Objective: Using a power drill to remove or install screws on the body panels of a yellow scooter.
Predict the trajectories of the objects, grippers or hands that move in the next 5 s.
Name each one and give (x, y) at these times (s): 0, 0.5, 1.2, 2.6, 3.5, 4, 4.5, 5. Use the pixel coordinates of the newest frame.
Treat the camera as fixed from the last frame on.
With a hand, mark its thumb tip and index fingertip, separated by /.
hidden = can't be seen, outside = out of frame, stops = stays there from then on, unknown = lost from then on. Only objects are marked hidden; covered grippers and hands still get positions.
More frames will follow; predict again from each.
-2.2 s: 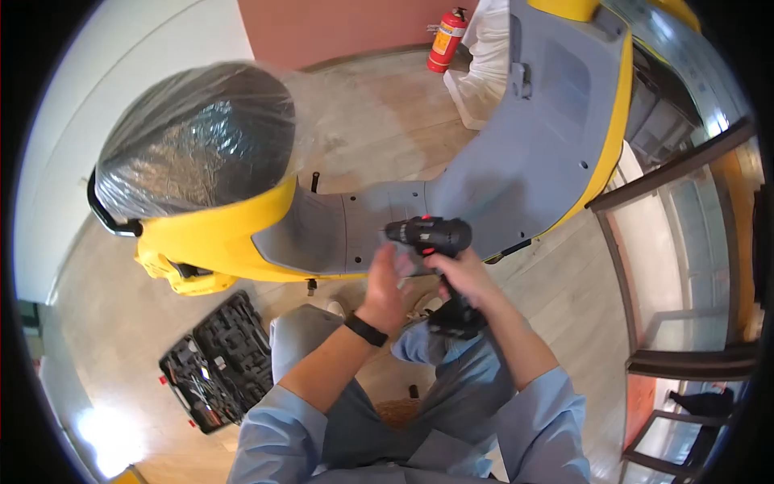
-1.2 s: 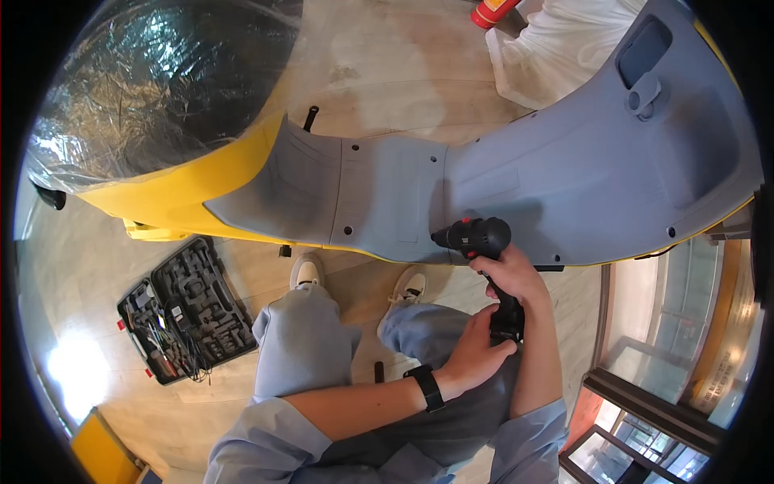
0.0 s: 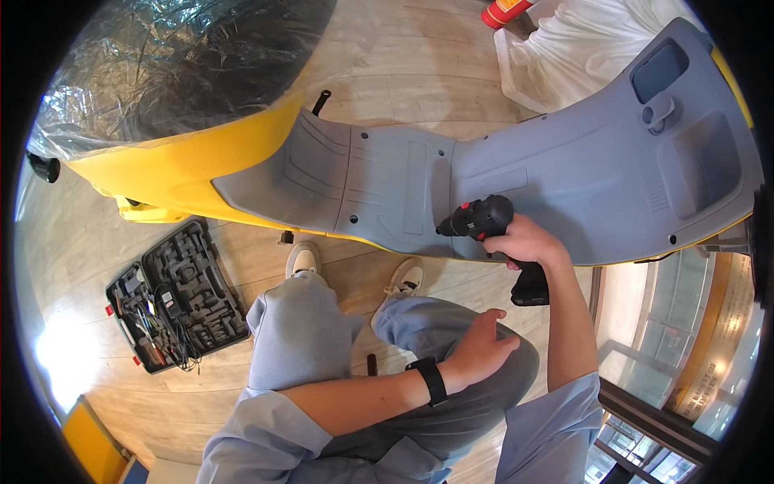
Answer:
left hand: (515, 341)/(502, 315) (522, 330)/(506, 288) (520, 325)/(506, 290) (517, 334)/(509, 289) (523, 335)/(512, 295) stops

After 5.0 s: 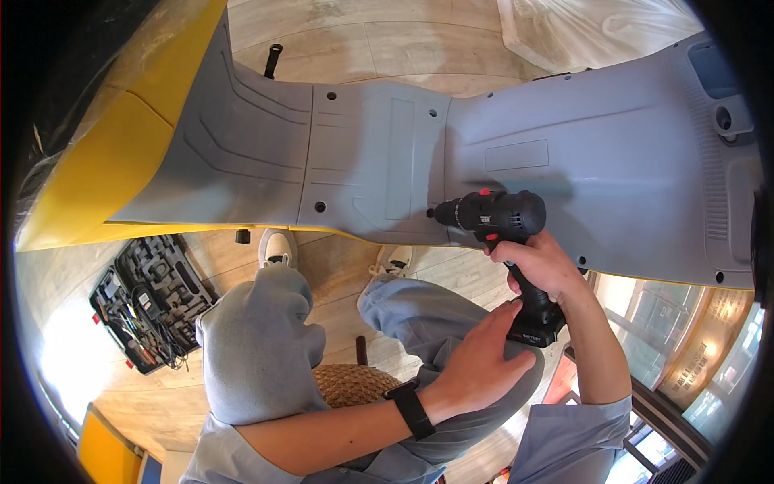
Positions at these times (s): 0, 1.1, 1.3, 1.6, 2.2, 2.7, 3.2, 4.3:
black cordless power drill: (501, 223) (495, 212) (495, 210) (526, 237) (518, 254) (506, 247) (506, 246) (501, 233)
left hand: (528, 354)/(514, 301) (530, 357)/(525, 320) (528, 346)/(520, 319) (455, 222)/(478, 234) (456, 218)/(505, 218) (442, 215)/(495, 211) (444, 216)/(497, 213) (439, 219)/(478, 204)
right hand: (497, 256)/(495, 248) (494, 245)/(494, 237) (494, 243)/(494, 237) (514, 259)/(510, 260) (505, 281)/(502, 273) (497, 273)/(496, 271) (498, 275)/(497, 271) (509, 267)/(510, 258)

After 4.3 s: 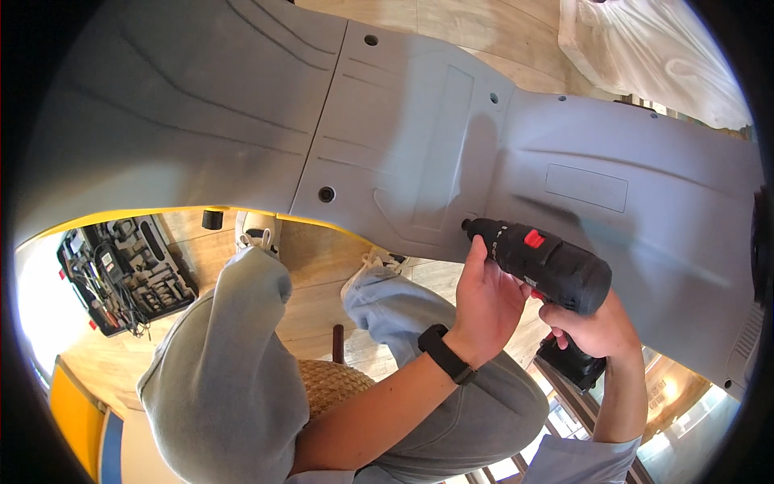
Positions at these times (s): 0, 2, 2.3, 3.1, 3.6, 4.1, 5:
left hand: (475, 234)/(524, 228) (486, 236)/(531, 230) (486, 235)/(530, 244) (486, 235)/(532, 230) (489, 233)/(536, 228) (495, 243)/(532, 239) (474, 239)/(522, 241)
right hand: (545, 314)/(546, 301) (548, 300)/(538, 291) (550, 304)/(541, 291) (548, 299)/(538, 289) (551, 298)/(541, 290) (548, 298)/(538, 290) (538, 311)/(531, 300)

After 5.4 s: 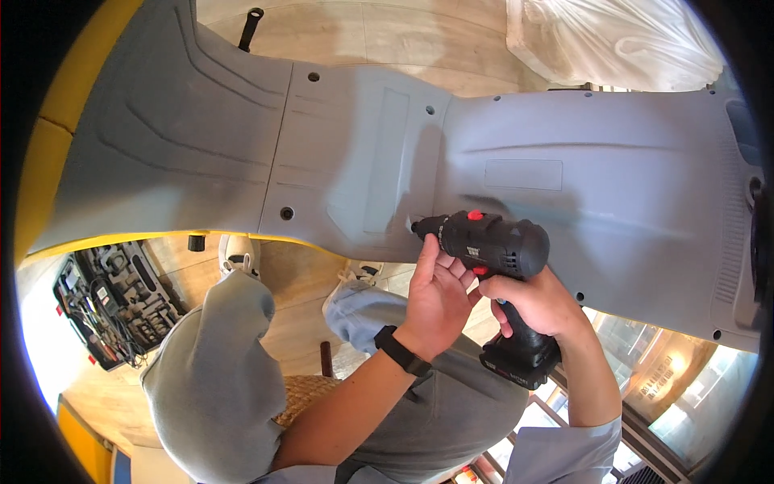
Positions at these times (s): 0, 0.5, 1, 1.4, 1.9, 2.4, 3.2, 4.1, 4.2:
black cordless power drill: (490, 252) (493, 244) (556, 305) (525, 354) (528, 369) (526, 367) (532, 364) (542, 367) (541, 364)
left hand: (428, 238)/(471, 234) (474, 262)/(487, 244) (556, 331)/(552, 266) (534, 401)/(531, 322) (523, 365)/(522, 339) (526, 362)/(521, 345) (536, 390)/(523, 325) (527, 428)/(532, 339) (521, 424)/(535, 311)
right hand: (488, 288)/(481, 281) (491, 264)/(483, 271) (531, 362)/(515, 334) (469, 393)/(461, 372) (470, 412)/(450, 375) (469, 404)/(444, 391) (479, 405)/(451, 378) (500, 411)/(458, 379) (495, 410)/(456, 376)

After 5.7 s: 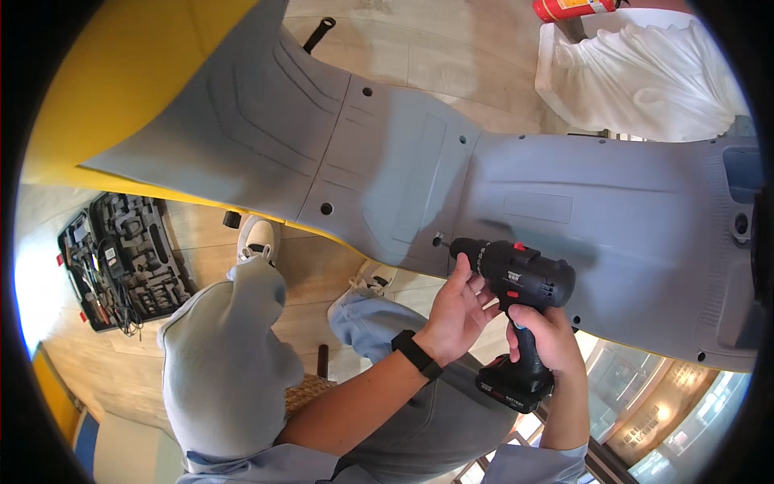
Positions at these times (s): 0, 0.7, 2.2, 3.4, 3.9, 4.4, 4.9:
black cordless power drill: (520, 280) (513, 269) (512, 260) (615, 311) (577, 382) (549, 396) (497, 431)
left hand: (460, 252)/(497, 255) (453, 249)/(489, 249) (460, 249)/(494, 257) (566, 280)/(569, 282) (534, 397)/(548, 351) (511, 409)/(544, 364) outside/(573, 355)
right hand: (512, 308)/(509, 304) (506, 299)/(501, 293) (504, 288)/(501, 299) (610, 351)/(560, 330) (549, 432)/(515, 369) (508, 438)/(484, 375) (476, 386)/(536, 385)

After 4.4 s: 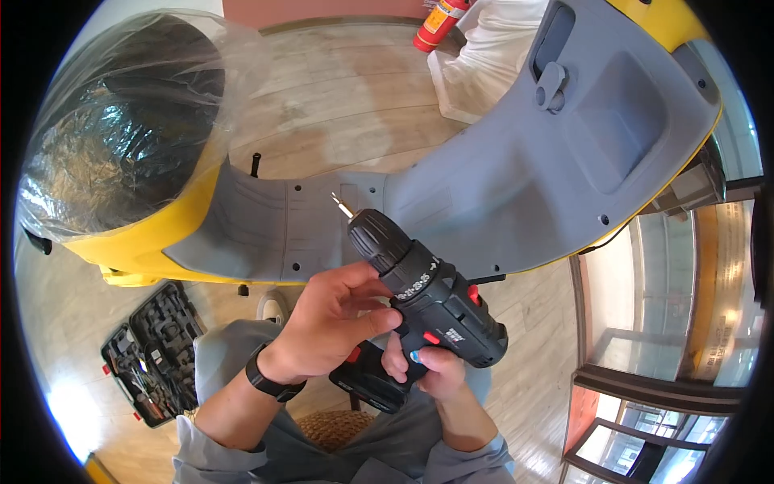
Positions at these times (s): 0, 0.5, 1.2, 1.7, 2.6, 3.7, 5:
black cordless power drill: (438, 312) (391, 337) (392, 335) (376, 326) (402, 330) (405, 324) (431, 341)
left hand: (393, 320)/(405, 285) (359, 335)/(418, 271) (359, 329)/(415, 258) (351, 310)/(390, 251) (382, 369)/(410, 248) (382, 346)/(411, 250) (421, 321)/(432, 294)
right hand: (421, 352)/(391, 315) (395, 328)/(432, 311) (400, 325)/(439, 327) (417, 339)/(419, 321) (391, 322)/(401, 297) (363, 326)/(412, 289) (384, 368)/(392, 340)

